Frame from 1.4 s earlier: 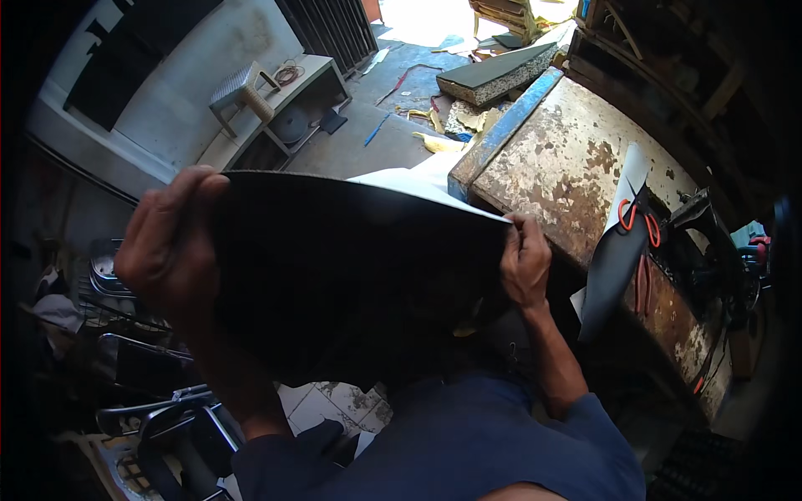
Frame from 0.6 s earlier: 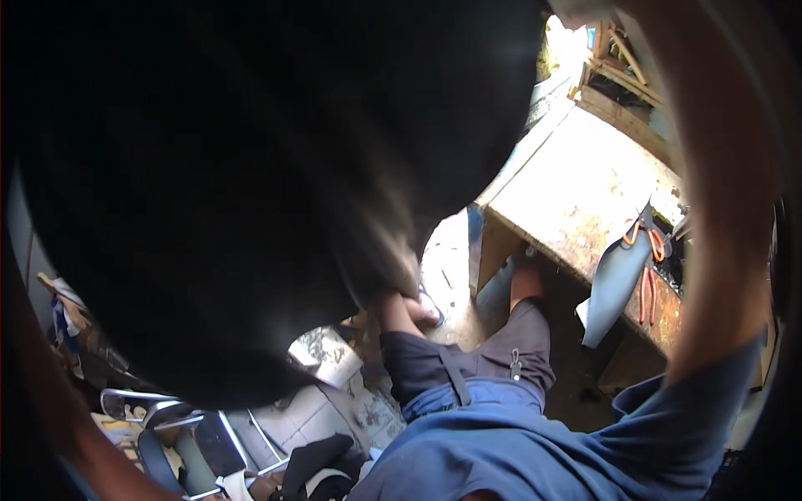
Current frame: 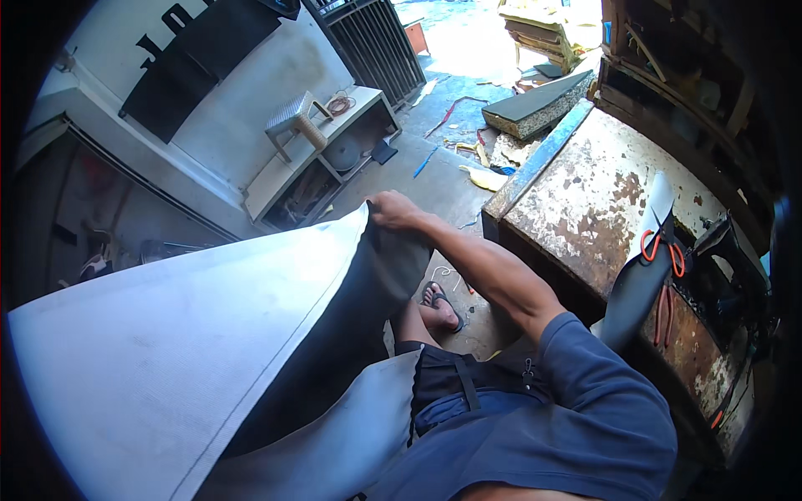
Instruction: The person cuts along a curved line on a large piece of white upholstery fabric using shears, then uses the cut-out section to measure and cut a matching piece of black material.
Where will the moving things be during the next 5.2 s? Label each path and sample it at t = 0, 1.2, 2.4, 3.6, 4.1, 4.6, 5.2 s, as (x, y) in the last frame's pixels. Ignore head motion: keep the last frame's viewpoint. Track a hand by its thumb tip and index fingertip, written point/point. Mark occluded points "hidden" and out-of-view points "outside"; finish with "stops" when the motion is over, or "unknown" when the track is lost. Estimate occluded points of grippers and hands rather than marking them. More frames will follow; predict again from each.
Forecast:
large white-backed black upholstery fabric: (219, 357) (369, 292) (386, 369) (397, 349) (411, 347) (414, 337) (408, 352)
left hand: (127, 331)/(117, 317) (424, 288)/(423, 278) (353, 324)/(356, 331) (432, 366)/(428, 362) (451, 350)/(444, 355) (459, 344)/(453, 348) (383, 367)/(375, 375)
right hand: (382, 205)/(370, 199) (204, 398)/(219, 390) (412, 305)/(414, 294) (482, 307)/(480, 299) (468, 335)/(466, 326) (464, 306)/(468, 304) (406, 315)/(405, 303)

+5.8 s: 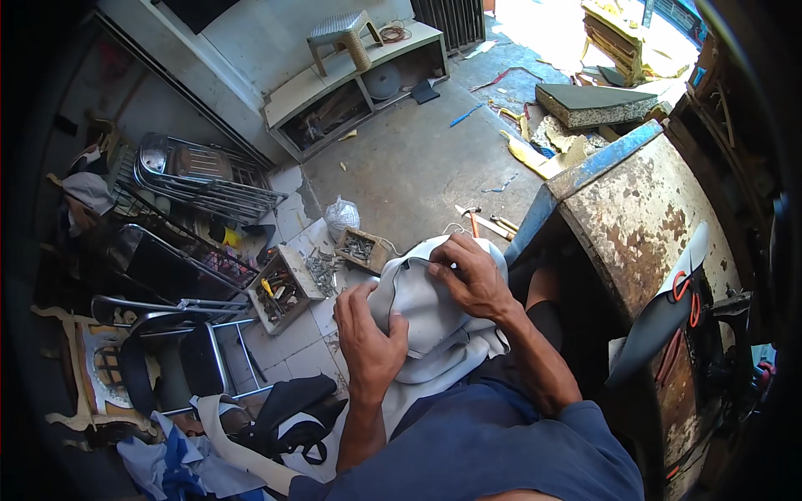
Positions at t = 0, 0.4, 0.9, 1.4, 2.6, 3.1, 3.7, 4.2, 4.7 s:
large white-backed black upholstery fabric: (426, 319) (456, 311) (480, 306) (463, 299) (421, 298) (433, 278) (425, 281) stops
orange-handled shears: (688, 287) (688, 287) (688, 287) (697, 284) (469, 301) (471, 306) (454, 323) (450, 321) (448, 318)
left hand: (396, 307)/(381, 291) (430, 271)/(440, 278) (461, 263)/(463, 263) (443, 260)/(448, 255) (356, 263)/(353, 272) (430, 285)/(432, 292) stops
right hand: (436, 269)/(437, 261) (467, 275)/(469, 271) (699, 313)/(703, 310) (703, 303)/(704, 303) (471, 299)/(472, 291) (470, 320)/(475, 301) (452, 316)/(443, 339) stops

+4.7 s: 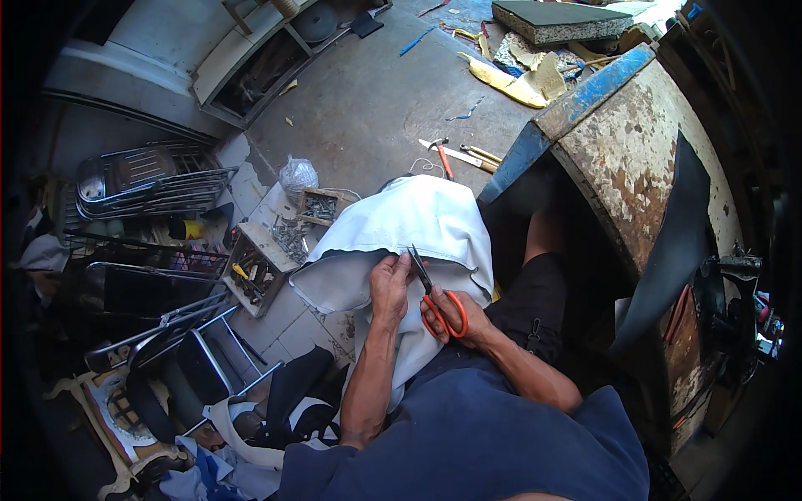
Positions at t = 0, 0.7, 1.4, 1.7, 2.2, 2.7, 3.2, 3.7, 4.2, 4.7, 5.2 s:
orange-handled shears: (432, 293) (445, 292) (444, 299) (443, 297) (440, 290) (481, 248) (662, 220) (663, 227) stops
left hand: (406, 253)/(411, 256) (409, 254)/(415, 253) (417, 254)/(420, 253) (416, 252)/(421, 253) (416, 248)/(422, 248) (420, 266)/(426, 263) (418, 261)/(421, 258) (410, 261)/(412, 257) (378, 262)/(383, 261) (383, 262)/(388, 260) (391, 260)/(396, 257)
right hand: (436, 283)/(424, 313) (440, 283)/(439, 310) (445, 286)/(436, 317) (443, 288)/(435, 315) (436, 284)/(431, 308) (472, 241)/(475, 257) (659, 220)/(674, 223) (462, 258)/(462, 247) (438, 278)/(440, 274) (438, 282)/(441, 277) (419, 264)/(421, 260)

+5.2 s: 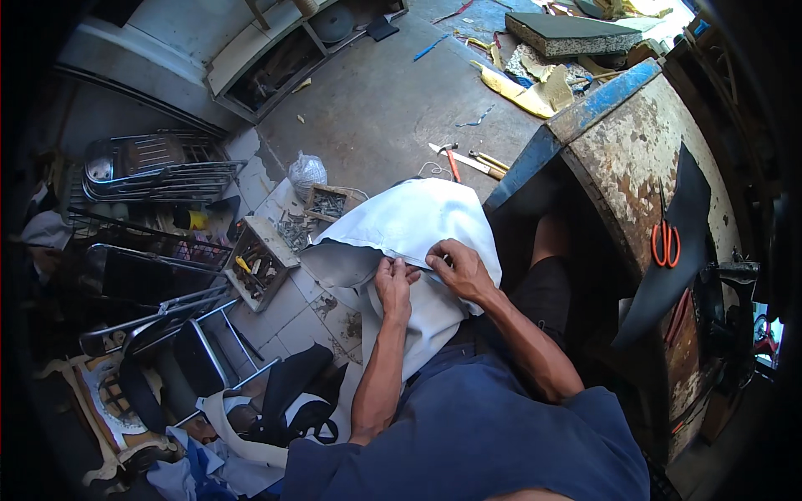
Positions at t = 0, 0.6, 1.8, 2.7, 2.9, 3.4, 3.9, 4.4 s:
large white-backed black upholstery fabric: (411, 247) (393, 255) (413, 246) (395, 237) (393, 236) (404, 237) (428, 244) (428, 243)
orange-handled shears: (664, 232) (664, 232) (664, 232) (664, 232) (664, 232) (658, 228) (669, 250) (483, 285)
left hand: (400, 257)/(404, 253) (411, 256)/(417, 257) (458, 296)/(453, 296) (408, 281)/(410, 274) (425, 280)/(415, 271) (437, 245)/(438, 263) (474, 277)/(477, 280) (472, 276)/(478, 281)
right hand: (428, 260)/(430, 257) (403, 232)/(404, 238) (468, 259)/(462, 244) (416, 223)/(416, 219) (423, 221)/(422, 216) (664, 177)/(677, 179) (676, 221)/(674, 215) (485, 282)/(492, 289)

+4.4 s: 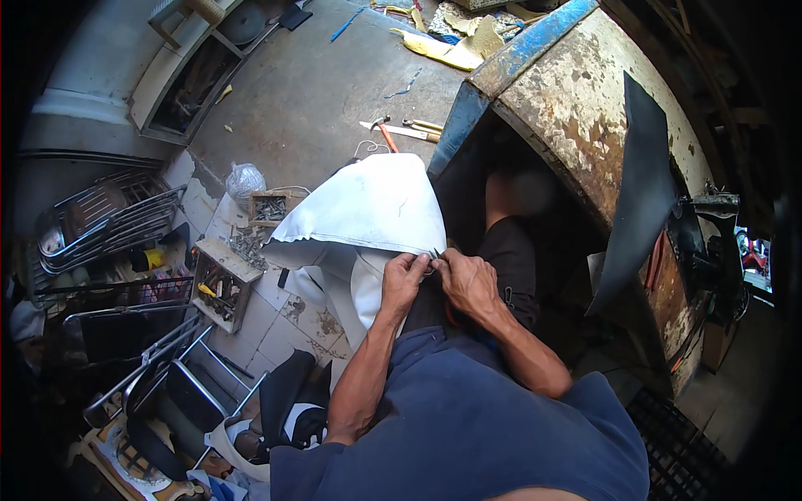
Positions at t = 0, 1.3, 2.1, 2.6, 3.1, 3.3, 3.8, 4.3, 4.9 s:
orange-handled shears: (439, 261) (440, 296) (471, 296) (618, 295) (435, 285) (443, 284) (444, 285) (446, 280) (437, 280)
left hand: (425, 255)/(432, 258) (434, 243)/(439, 254) (460, 249)/(461, 249) (451, 251)/(450, 254) (406, 227)/(413, 230) stops
right hand: (438, 259)/(448, 264) (444, 248)/(435, 260) (478, 242)/(469, 253) (665, 284)/(643, 285) (423, 241)/(425, 245) (424, 235)/(431, 240) (421, 235)/(430, 240) (419, 233)/(428, 236) (419, 230)/(424, 235)

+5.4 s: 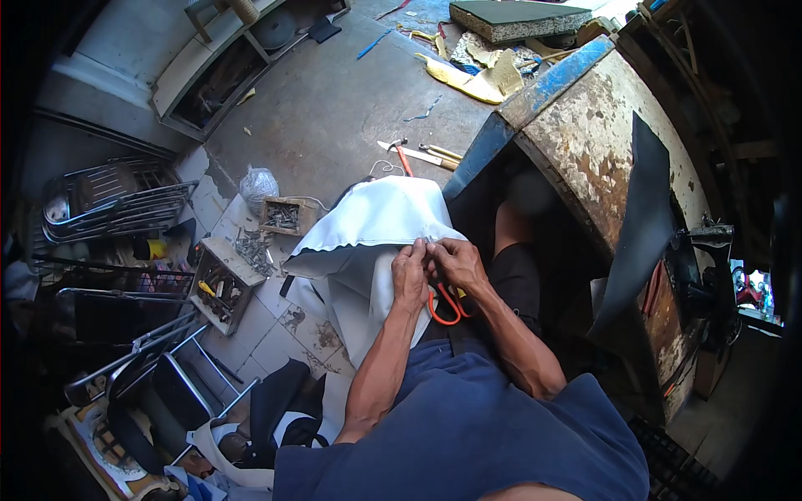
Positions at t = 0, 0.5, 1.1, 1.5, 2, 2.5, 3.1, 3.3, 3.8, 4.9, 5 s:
large white-backed black upholstery fabric: (378, 238) (407, 223) (410, 228) (395, 237) (396, 237) (396, 237) (394, 235) (398, 235) (402, 232) (408, 240) (415, 241)
orange-handled shears: (442, 292) (426, 286) (447, 295) (473, 294) (463, 305) (464, 305) (454, 294) (461, 290) (645, 245) (630, 229) (630, 229)
left hand: (421, 239)/(429, 245) (421, 236)/(429, 242) (442, 244)/(445, 244) (442, 244)/(445, 242) (445, 249)/(448, 250) (445, 249)/(449, 249) (449, 249)/(452, 251) (448, 252)/(452, 253) (430, 246)/(423, 245) (286, 224)/(284, 225) (366, 244)/(367, 253)
right hand: (434, 244)/(431, 257) (431, 239)/(433, 248) (466, 248)/(456, 258) (473, 243)/(474, 251) (458, 254)/(462, 259) (459, 253)/(462, 260) (458, 245)/(456, 257) (485, 237)/(475, 250) (630, 183)/(635, 180) (469, 274)/(472, 259) (472, 273)/(474, 258)

